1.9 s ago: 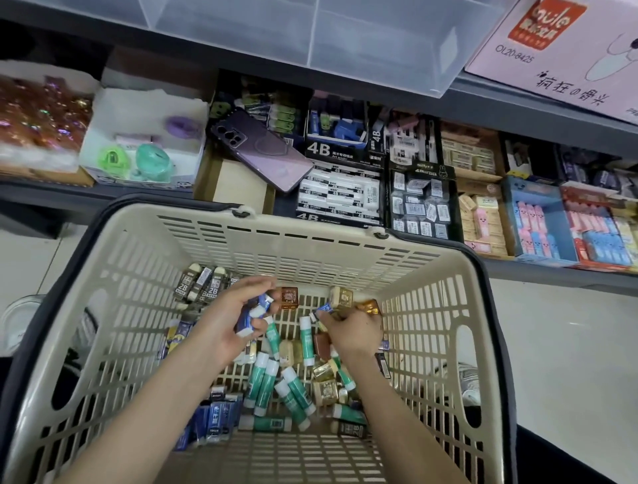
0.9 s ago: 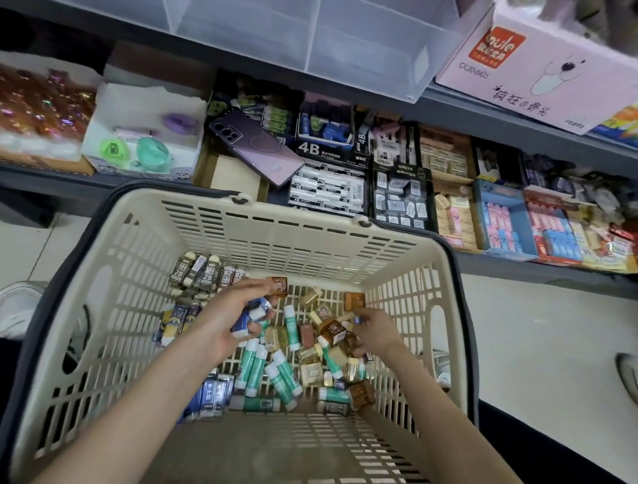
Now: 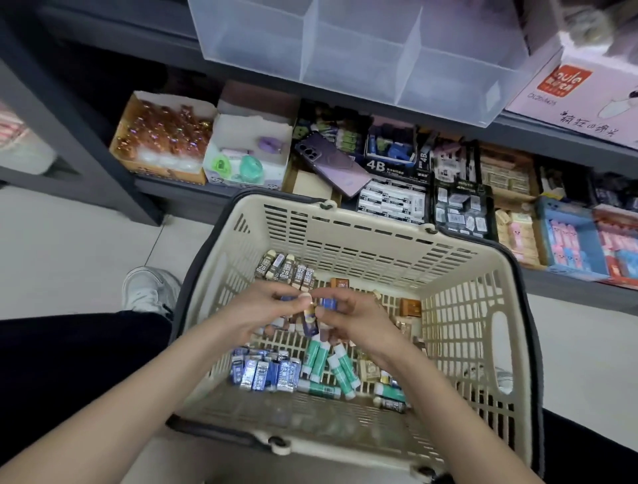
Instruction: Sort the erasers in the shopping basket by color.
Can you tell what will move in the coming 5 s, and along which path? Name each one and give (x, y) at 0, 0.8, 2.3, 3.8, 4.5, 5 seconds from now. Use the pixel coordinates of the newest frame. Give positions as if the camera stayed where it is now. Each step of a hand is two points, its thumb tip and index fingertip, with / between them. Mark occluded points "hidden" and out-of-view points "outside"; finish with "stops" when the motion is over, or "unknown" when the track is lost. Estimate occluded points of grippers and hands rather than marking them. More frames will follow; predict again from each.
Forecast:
bunch of blue-and-white erasers: hidden (213, 320) (249, 318) hidden hidden hidden
purple-and-yellow eraser: (309, 317) (249, 312) (279, 303) hidden hidden hidden
left hand: (317, 298)/(314, 296) (249, 292)/(254, 296) (263, 322)/(260, 306) (226, 303)/(248, 285) (223, 309)/(244, 292) (224, 309)/(242, 292)
right hand: (314, 314)/(307, 296) (278, 377)/(276, 362) (285, 293)/(283, 307) (306, 385)/(310, 387) (306, 382)/(310, 371) (301, 391)/(334, 389)

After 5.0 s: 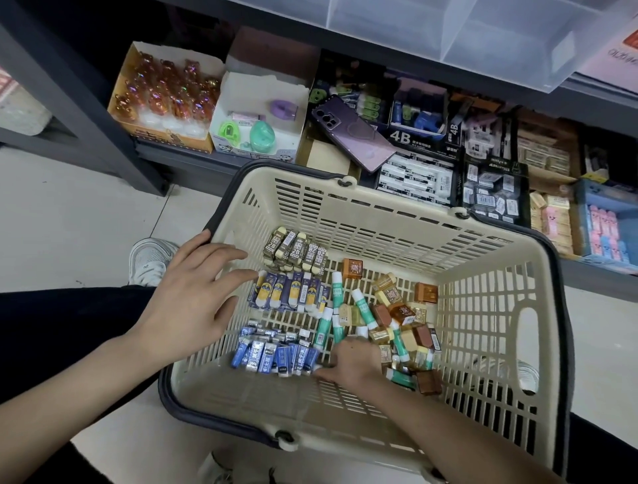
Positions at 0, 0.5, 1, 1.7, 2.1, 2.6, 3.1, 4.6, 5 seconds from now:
purple-and-yellow eraser: hidden hidden hidden hidden hidden (383, 311) (357, 292) (351, 316) (316, 290)
blue-sleeved erasers: hidden hidden hidden hidden hidden (413, 378) (401, 368) (356, 327) (328, 299)
left hand: (232, 292)/(252, 273) (276, 291)/(287, 273) (366, 328)/(377, 312) (382, 360)/(395, 344) (374, 331)/(381, 323) (382, 309)/(383, 308) (357, 286)/(362, 285) (376, 299)/(373, 298) (337, 269)/(340, 268)
right hand: (309, 373)/(343, 372) (366, 374)/(368, 368) (423, 354)/(413, 343) (422, 371)/(402, 356) (407, 384)/(401, 365) (397, 361)/(393, 349) (387, 376)/(397, 358) (393, 361)/(394, 366) (380, 344)/(400, 359)

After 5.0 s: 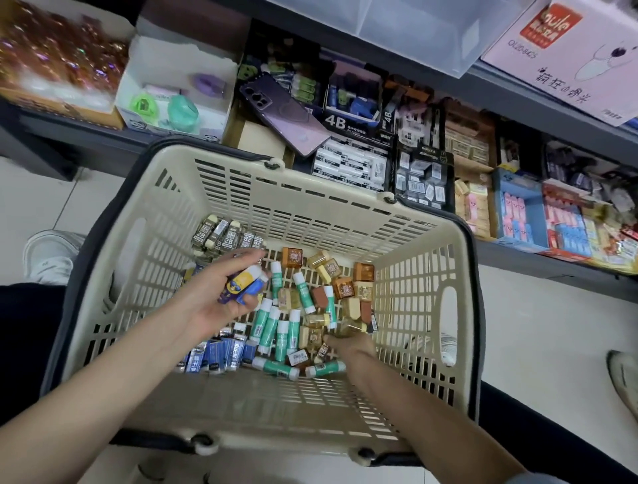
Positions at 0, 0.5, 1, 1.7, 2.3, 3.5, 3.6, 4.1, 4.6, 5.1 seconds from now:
purple-and-yellow eraser: (242, 280) (179, 264) (53, 243) (27, 241) (105, 247) (252, 265) (254, 264) hidden hidden hidden
blue-sleeved erasers: (252, 289) (195, 269) (89, 245) (77, 246) (142, 257) (103, 211) (105, 212) (124, 218) (170, 244) (237, 313)
dark purple barcoded eraser: hidden hidden hidden hidden (78, 208) (32, 185) (38, 188) (57, 192) (122, 217) (120, 232)
left hand: (264, 257)/(270, 256) (204, 235)/(211, 234) (63, 195)/(106, 197) (13, 189)/(77, 188) (108, 206)/(129, 203) (96, 212)/(71, 174) (96, 215)/(74, 177) (112, 216)/(92, 183) (160, 238)/(155, 217) (128, 236)/(148, 232)
right hand: (321, 331)/(341, 344) (311, 347)/(328, 350) (289, 310)/(297, 302) (223, 283)/(221, 281) (243, 230)/(237, 229) (251, 278)/(255, 255) (252, 275)/(257, 256) (206, 282)/(216, 295) (153, 231)/(136, 203) (226, 306)/(222, 301)

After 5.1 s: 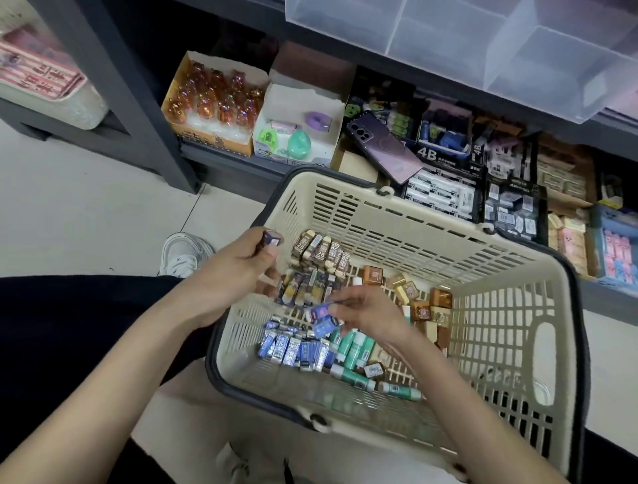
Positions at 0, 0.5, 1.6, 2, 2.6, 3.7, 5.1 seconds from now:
blue-sleeved erasers: (323, 320) (320, 363) (320, 363) (320, 363) (320, 363) hidden hidden
dark purple barcoded eraser: (270, 239) (302, 305) hidden hidden hidden hidden hidden
left hand: (277, 243)/(288, 242) (312, 313)/(308, 302) (286, 330)/(296, 320) (333, 333)/(340, 319) (366, 320)/(376, 300) (395, 299)/(411, 271) (402, 297)/(394, 276)
right hand: (330, 311)/(325, 307) (319, 352)/(311, 335) (342, 351)/(338, 339) (362, 386)/(358, 366) (426, 344)/(425, 329) (415, 313)/(421, 296) (438, 316)/(448, 303)

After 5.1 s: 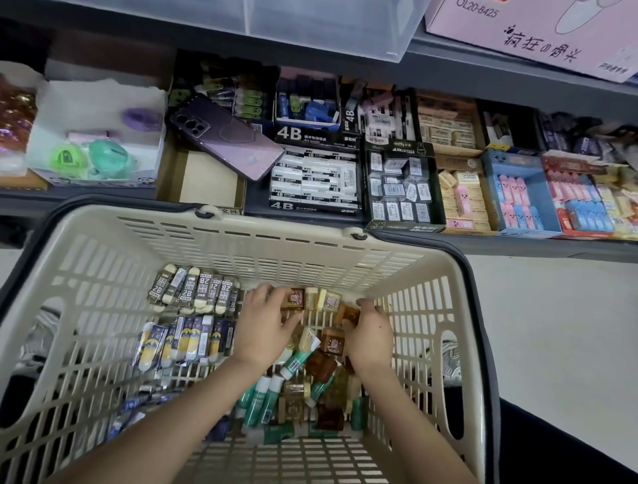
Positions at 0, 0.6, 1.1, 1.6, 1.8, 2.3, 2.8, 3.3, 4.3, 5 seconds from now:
amber square eraser: hidden hidden (333, 337) (328, 296) (328, 297) (328, 297) (328, 297) (328, 297) hidden hidden
cream square eraser: hidden (301, 332) (287, 305) (287, 294) (285, 296) (287, 294) (287, 294) hidden hidden hidden
brown square eraser: hidden (318, 368) (318, 368) (318, 368) (318, 368) (318, 361) (285, 308) (294, 291) stops
brown square eraser: hidden hidden hidden hidden hidden (347, 356) (341, 358) (344, 329) (331, 298) (331, 298)
gold square eraser: hidden hidden hidden hidden hidden hidden (352, 327) (353, 300) stops
pale yellow square eraser: hidden hidden hidden hidden hidden hidden (294, 391) (294, 391) (295, 390) (313, 322)
tan square erasers: hidden hidden hidden hidden hidden hidden hidden hidden (331, 387) (336, 366)
left hand: (302, 311)/(291, 287) (308, 336)/(301, 318) (295, 309)/(286, 294) (291, 289)/(281, 289) (283, 312)/(276, 307) (327, 374)/(325, 352) (298, 318)/(283, 294) (296, 304)/(292, 276) (298, 408)/(310, 373) (314, 330)/(303, 312)
right hand: (352, 316)/(361, 297) (330, 328)/(342, 318) (324, 336)/(330, 323) (337, 307)/(342, 302) (320, 350)/(325, 333) (331, 371)/(347, 321) (341, 336)/(352, 316) (344, 309)/(361, 297) (322, 412)/(327, 370) (328, 369)/(332, 350)

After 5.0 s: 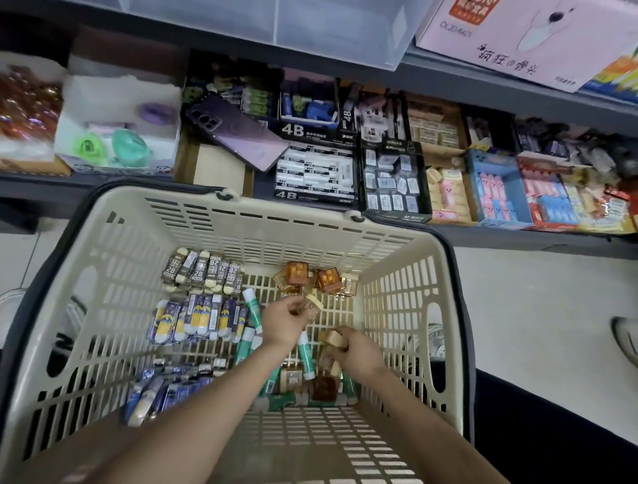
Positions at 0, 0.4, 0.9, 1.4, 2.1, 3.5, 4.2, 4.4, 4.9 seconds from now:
tan square erasers: (334, 340) (342, 307) (339, 310) (339, 310) hidden hidden hidden hidden hidden
dark brown square eraser: (324, 388) (324, 388) (324, 388) (322, 385) (329, 306) stops
cream square eraser: (291, 380) (291, 380) (291, 380) (292, 378) (295, 332) (312, 303) stops
small purple-and-yellow eraser: hidden hidden hidden (357, 357) (357, 357) (357, 357) (339, 366) (335, 368) (354, 315)
green-and-white stick eraser: (289, 313) (289, 313) (289, 313) (289, 313) (289, 313) hidden (278, 316) (282, 318) (298, 328)
left hand: (314, 309)/(303, 294) (307, 308)/(306, 310) (296, 320)/(297, 313) (287, 375)/(295, 357) (305, 335)/(302, 331) (305, 311)/(301, 286) (245, 339)/(272, 307) (271, 325)/(286, 300) (273, 322)/(290, 294)
right hand: (327, 344)/(329, 329) (339, 308)/(344, 307) (336, 305)/(342, 306) (304, 388)/(320, 376) (336, 312)/(342, 301) (356, 318)/(350, 294) (340, 370)/(339, 354) (333, 373)/(327, 360) (350, 315)/(361, 298)

